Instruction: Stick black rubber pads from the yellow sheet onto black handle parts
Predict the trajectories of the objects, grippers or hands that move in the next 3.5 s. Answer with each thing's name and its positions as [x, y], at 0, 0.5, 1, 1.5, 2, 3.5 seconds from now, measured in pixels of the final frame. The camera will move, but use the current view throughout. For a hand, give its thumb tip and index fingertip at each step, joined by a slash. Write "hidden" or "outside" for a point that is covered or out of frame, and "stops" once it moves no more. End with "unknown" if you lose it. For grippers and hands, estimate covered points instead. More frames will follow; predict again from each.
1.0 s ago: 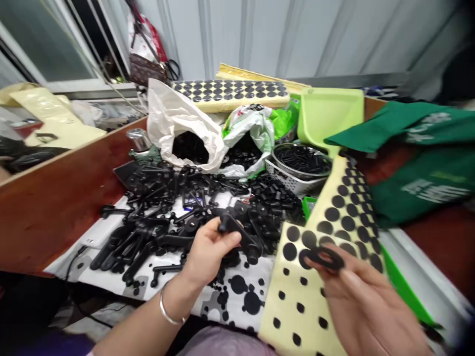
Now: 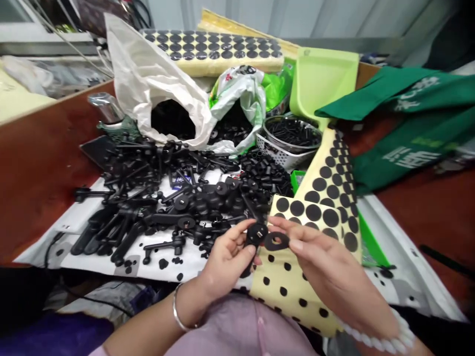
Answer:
round black rubber pad: [276, 240] [269, 242] [267, 241] [266, 240] [269, 243] [265, 241]
left hand: [261, 245]/[255, 221] [265, 260]/[263, 226] [266, 251]/[265, 227] [264, 248]/[267, 230] [267, 253]/[265, 228] [260, 245]/[262, 231]
right hand: [288, 236]/[291, 248] [281, 239]/[285, 252] [277, 237]/[280, 249] [275, 236]/[278, 247] [285, 252]/[287, 263] [276, 242]/[276, 249]

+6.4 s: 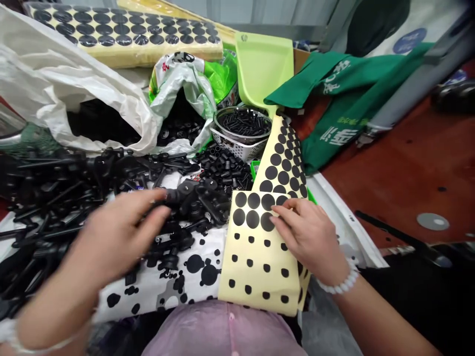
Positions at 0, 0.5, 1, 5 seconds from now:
round black rubber pad: [267, 222] [267, 222] [268, 223] [252, 202]
yellow sheet of black pads: [260, 250] [265, 248] [263, 242] [241, 258]
left hand: [166, 210]/[166, 193] [275, 301]/[281, 275] [274, 290]/[283, 270] [122, 259]/[166, 219]
right hand: [278, 216]/[273, 210] [267, 219]/[271, 219] [276, 216]/[278, 206] [250, 257]/[259, 204]

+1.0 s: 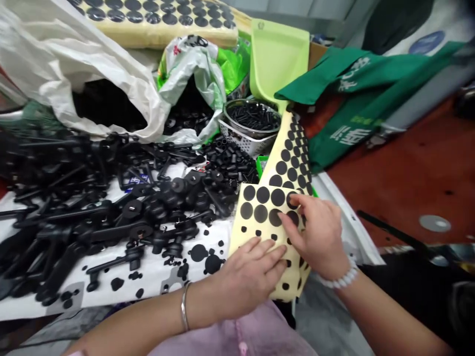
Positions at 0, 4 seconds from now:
round black rubber pad: [275, 217] [269, 193]
yellow sheet of black pads: [267, 235] [251, 248]
left hand: [278, 281]/[287, 263] [138, 241]/[178, 206]
right hand: [285, 211]/[287, 201] [264, 247]/[278, 195]

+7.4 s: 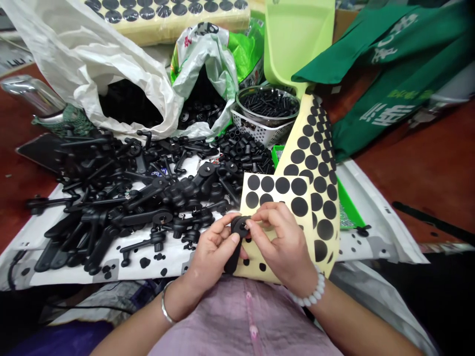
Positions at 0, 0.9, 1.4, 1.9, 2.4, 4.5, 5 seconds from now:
black crank handle: [235, 242] [123, 232] [19, 216] hidden hidden hidden hidden
round black rubber pad: [242, 226] [125, 225] hidden hidden hidden hidden hidden
yellow sheet of black pads: [273, 223] [273, 223] [273, 223] [273, 223] [274, 223] [261, 242] [261, 242]
left hand: [240, 232]/[239, 216] [139, 226]/[144, 215] [27, 210]/[39, 225] unknown
right hand: [254, 219]/[255, 220] [257, 249]/[252, 231] unknown

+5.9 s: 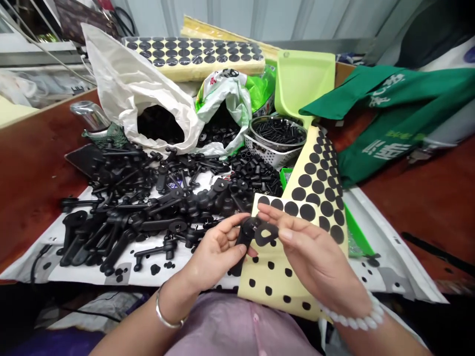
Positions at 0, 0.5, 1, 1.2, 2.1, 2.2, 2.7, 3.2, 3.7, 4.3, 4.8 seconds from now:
black crank handle: [244, 238] [246, 237] [248, 234] [247, 234] [247, 232] [247, 233] [210, 244] [70, 209] hidden hidden hidden
round black rubber pad: [266, 233] [258, 231] [256, 232] [255, 230] [253, 228] [252, 229] [212, 242] hidden hidden hidden hidden
yellow sheet of black pads: [281, 259] [281, 259] [281, 259] [281, 259] [281, 259] [281, 259] [281, 259] [281, 259] [281, 259] [283, 244] [282, 242]
left hand: [253, 246]/[250, 216] [256, 250]/[256, 216] [255, 244]/[255, 217] [254, 240]/[253, 218] [252, 237]/[249, 218] [252, 237]/[249, 219] [212, 237]/[218, 229] [95, 202]/[94, 208] [200, 232]/[204, 215] [322, 293]/[325, 259] [321, 291]/[324, 259]
right hand: [278, 227]/[281, 239] [271, 226]/[270, 233] [266, 226]/[267, 234] [265, 226]/[266, 235] [263, 226]/[267, 230] [262, 227]/[268, 228] [254, 255]/[256, 241] unknown

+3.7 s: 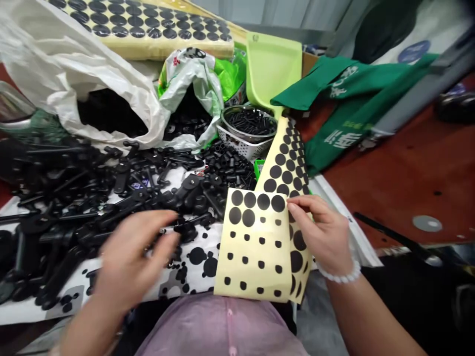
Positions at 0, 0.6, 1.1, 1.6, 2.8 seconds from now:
round black rubber pad: [278, 203] [278, 202] [276, 203] [280, 213] hidden
yellow sheet of black pads: [254, 245] [254, 238] [254, 236] [253, 231] [240, 240]
left hand: [162, 240]/[165, 220] [289, 280]/[292, 247] [288, 278]/[291, 246] [288, 275]/[292, 246] [172, 206]/[174, 188]
right hand: [292, 204]/[288, 205] [281, 200]/[277, 197] [282, 197]/[281, 203] [287, 212]/[285, 217] unknown

